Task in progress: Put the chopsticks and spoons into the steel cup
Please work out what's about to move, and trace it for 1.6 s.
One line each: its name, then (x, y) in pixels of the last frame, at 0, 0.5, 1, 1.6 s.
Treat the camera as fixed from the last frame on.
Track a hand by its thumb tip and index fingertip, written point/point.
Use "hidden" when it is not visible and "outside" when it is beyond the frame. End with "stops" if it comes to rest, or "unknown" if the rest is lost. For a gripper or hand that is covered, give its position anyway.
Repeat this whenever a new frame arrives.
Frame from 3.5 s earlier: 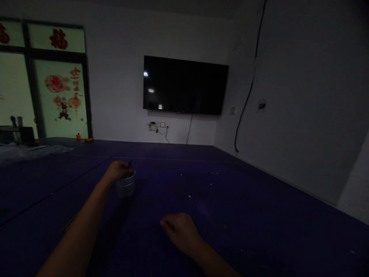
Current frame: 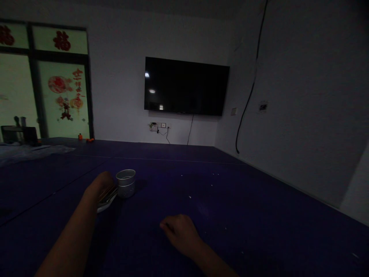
right hand: (163, 226)/(161, 232) (176, 202)/(179, 214) (184, 200)/(187, 214) (180, 204)/(185, 218)

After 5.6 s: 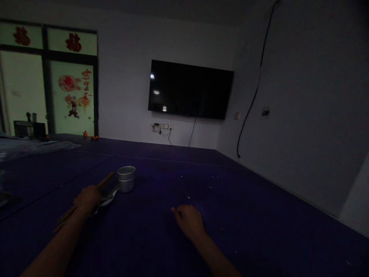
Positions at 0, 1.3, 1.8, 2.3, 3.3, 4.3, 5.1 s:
bundle of wooden chopsticks: (85, 201) (166, 189) (161, 191) (157, 208) (155, 212) stops
left hand: (98, 193)/(97, 194) (169, 193)/(171, 189) (166, 191)/(166, 192) (164, 208)/(164, 209) (155, 203)/(155, 207) (153, 206)/(151, 210) (156, 205)/(154, 209)
right hand: (173, 208)/(177, 220) (170, 214)/(161, 213) (164, 213)/(160, 219) (152, 240)/(155, 209) (153, 250)/(149, 226) (152, 254)/(148, 226) (151, 251)/(147, 224)

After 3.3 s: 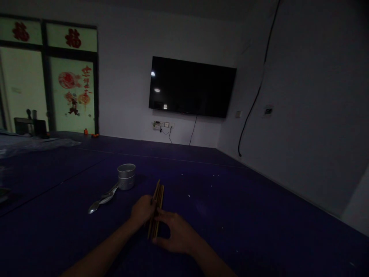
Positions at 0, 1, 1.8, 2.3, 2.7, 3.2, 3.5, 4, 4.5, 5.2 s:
right hand: (153, 248)/(149, 224) (152, 252)/(148, 224) (151, 249)/(147, 222) (148, 245)/(147, 222) (149, 243)/(147, 222) (146, 241)/(147, 220) (147, 242)/(146, 220) (148, 246)/(145, 217) (149, 246)/(147, 215) (150, 244)/(148, 215)

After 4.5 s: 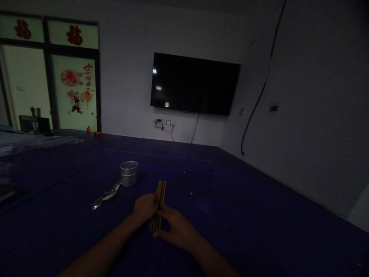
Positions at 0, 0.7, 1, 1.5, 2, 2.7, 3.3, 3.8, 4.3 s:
right hand: (152, 242)/(149, 212) (153, 240)/(151, 212) (152, 242)/(151, 210) (153, 241)/(154, 210) (152, 241)/(153, 213) (153, 239)/(152, 212) (153, 239)/(154, 206) (155, 234)/(156, 209) (161, 218)/(157, 206)

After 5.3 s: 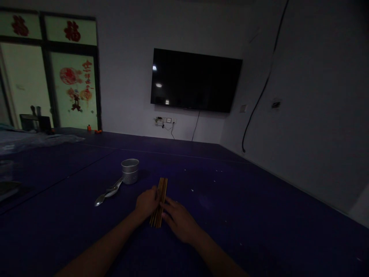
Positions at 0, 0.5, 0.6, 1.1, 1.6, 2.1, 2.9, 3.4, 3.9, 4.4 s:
right hand: (161, 216)/(156, 204) (161, 216)/(157, 206) (161, 216)/(156, 207) (159, 218)/(156, 209) (159, 219)/(155, 209) (159, 219)/(155, 210) (157, 221)/(154, 211) (159, 216)/(155, 215) (159, 215)/(154, 210) (161, 216)/(161, 201)

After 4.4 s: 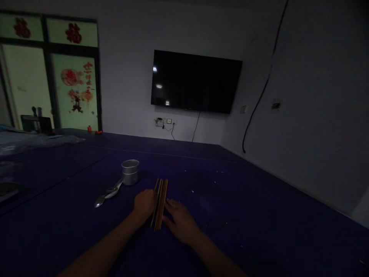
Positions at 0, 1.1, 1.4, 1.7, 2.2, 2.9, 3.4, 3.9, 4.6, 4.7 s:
left hand: (155, 195)/(153, 200) (160, 197)/(159, 197) (160, 196)/(158, 198) (161, 195)/(159, 198) (160, 196)/(159, 197) (160, 196)/(160, 198) (161, 197)/(160, 199) (161, 197)/(159, 200) (145, 189)/(143, 192) (135, 185)/(134, 188)
right hand: (162, 218)/(161, 203) (160, 221)/(159, 203) (161, 220)/(159, 204) (161, 221)/(159, 203) (161, 221)/(160, 202) (161, 219)/(160, 203) (162, 218)/(160, 203) (161, 218)/(160, 204) (164, 210)/(162, 200) (165, 208)/(163, 199)

